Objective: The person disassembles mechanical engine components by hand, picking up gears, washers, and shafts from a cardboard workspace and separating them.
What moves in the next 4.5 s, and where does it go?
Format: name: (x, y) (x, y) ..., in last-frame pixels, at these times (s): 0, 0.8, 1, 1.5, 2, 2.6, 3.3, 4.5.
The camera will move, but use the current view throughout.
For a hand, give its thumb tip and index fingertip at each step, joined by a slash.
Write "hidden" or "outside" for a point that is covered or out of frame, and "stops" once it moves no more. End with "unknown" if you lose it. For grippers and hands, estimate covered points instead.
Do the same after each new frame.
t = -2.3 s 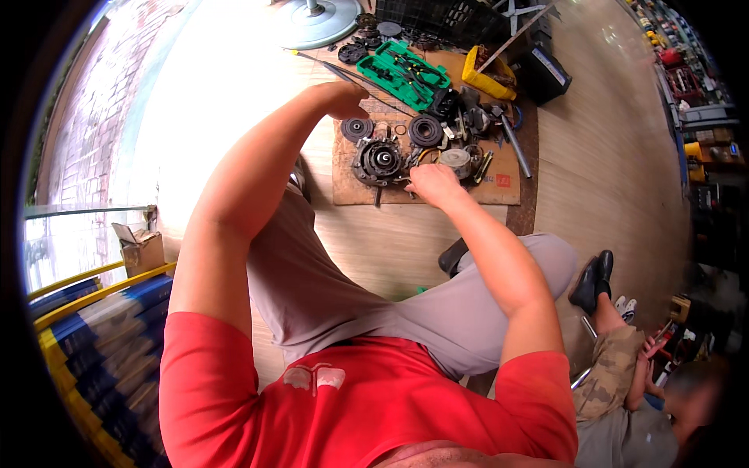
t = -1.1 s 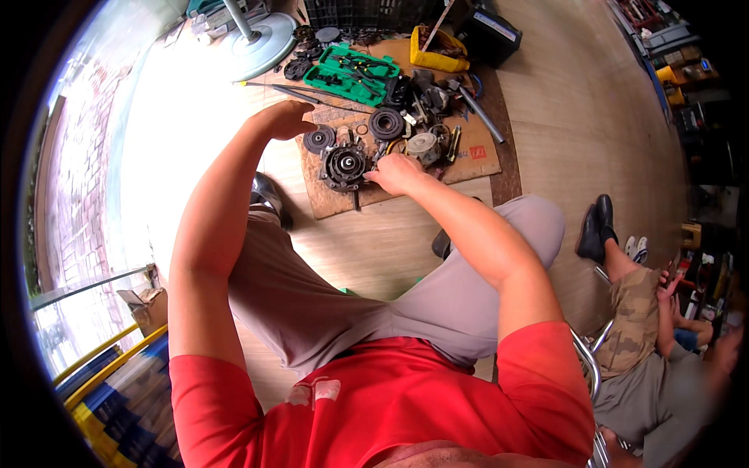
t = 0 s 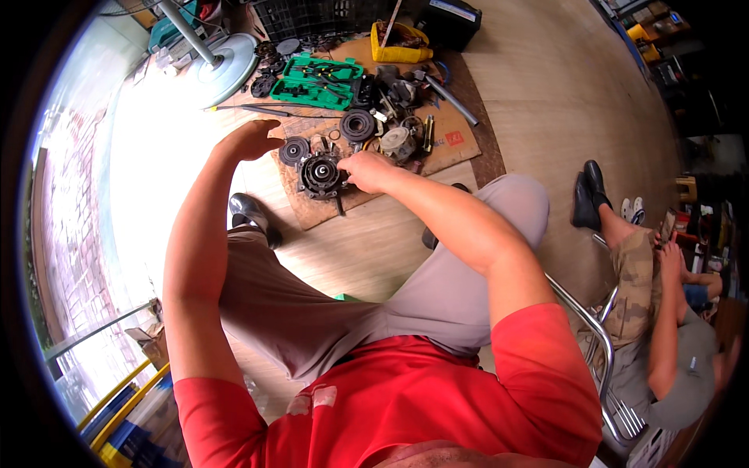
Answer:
right hand: (352, 179)/(343, 171) (354, 175)/(358, 173) stops

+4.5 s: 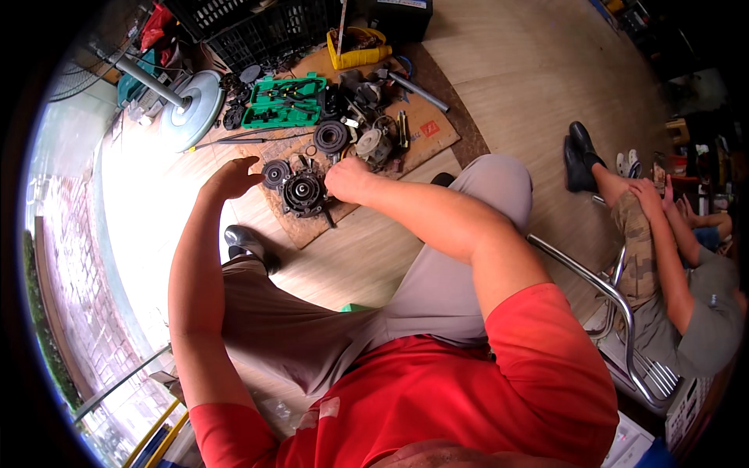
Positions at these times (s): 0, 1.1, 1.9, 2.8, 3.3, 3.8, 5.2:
left hand: (262, 178)/(257, 158) (266, 180)/(260, 159) (268, 179)/(263, 158) (277, 176)/(268, 165) (281, 175)/(270, 164) (270, 176)/(264, 157) (277, 185)/(276, 167)

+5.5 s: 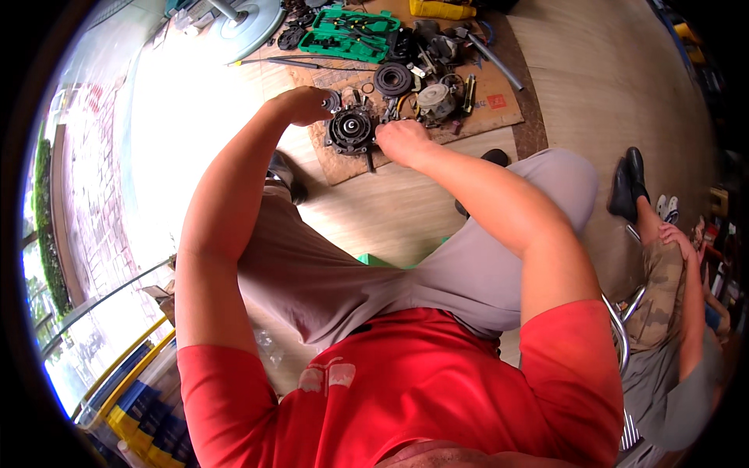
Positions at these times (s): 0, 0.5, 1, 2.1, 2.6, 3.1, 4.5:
left hand: (328, 117)/(328, 100) (334, 121)/(334, 105) (324, 116)/(330, 94) (352, 154)/(357, 111) (356, 147)/(366, 115) (353, 148)/(362, 116) (356, 145)/(361, 109)
right hand: (389, 138)/(389, 139) (386, 142)/(388, 144) (378, 140)/(379, 142) (378, 137)/(381, 140) (375, 139)/(379, 140) (371, 140)/(375, 137) (371, 144)/(365, 137)

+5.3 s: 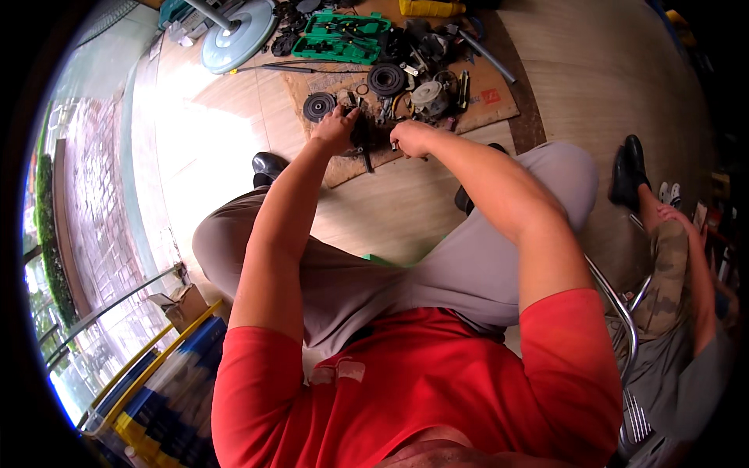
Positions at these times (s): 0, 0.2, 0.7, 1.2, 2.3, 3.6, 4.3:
left hand: (349, 147)/(357, 108) (350, 147)/(358, 108) (348, 147)/(357, 108) (350, 147)/(358, 107) (352, 148)/(359, 109) (361, 135)/(363, 116) (364, 134)/(366, 119)
right hand: (404, 146)/(399, 148) (395, 152)/(396, 150) (382, 150)/(397, 153) (383, 142)/(386, 139) (382, 140)/(377, 138) (382, 140)/(385, 137) (387, 139)/(389, 139)

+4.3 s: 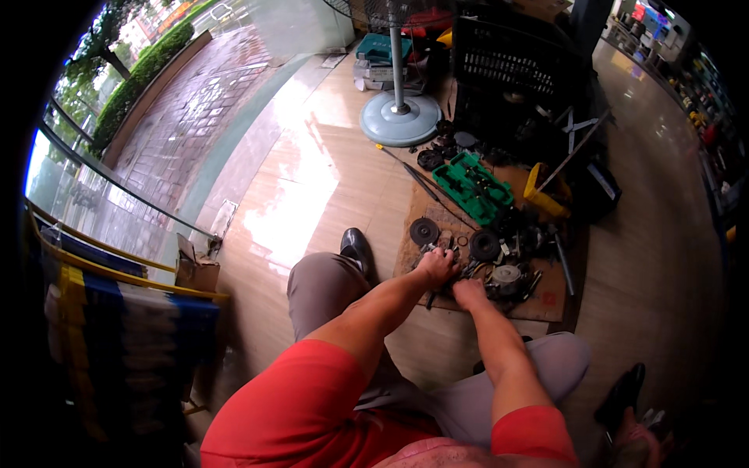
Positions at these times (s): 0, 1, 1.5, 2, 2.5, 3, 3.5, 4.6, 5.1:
small metal wrench: hidden hidden hidden hidden hidden hidden (492, 274) (476, 280) (473, 281)
left hand: (446, 276)/(455, 266) (438, 278)/(453, 263) (436, 281)/(453, 261) (468, 274)/(493, 247) (466, 238)/(487, 203) (472, 252)/(491, 221) (473, 253)/(470, 235) (453, 243)/(459, 223) (451, 253)/(464, 232)
right hand: (459, 291)/(460, 291) (451, 291)/(453, 289) (448, 292)/(448, 289) (448, 282)/(448, 280) (447, 289)/(451, 288) (463, 289)/(458, 289) (491, 281)/(493, 277) (476, 285)/(480, 280) (478, 284)/(479, 284)

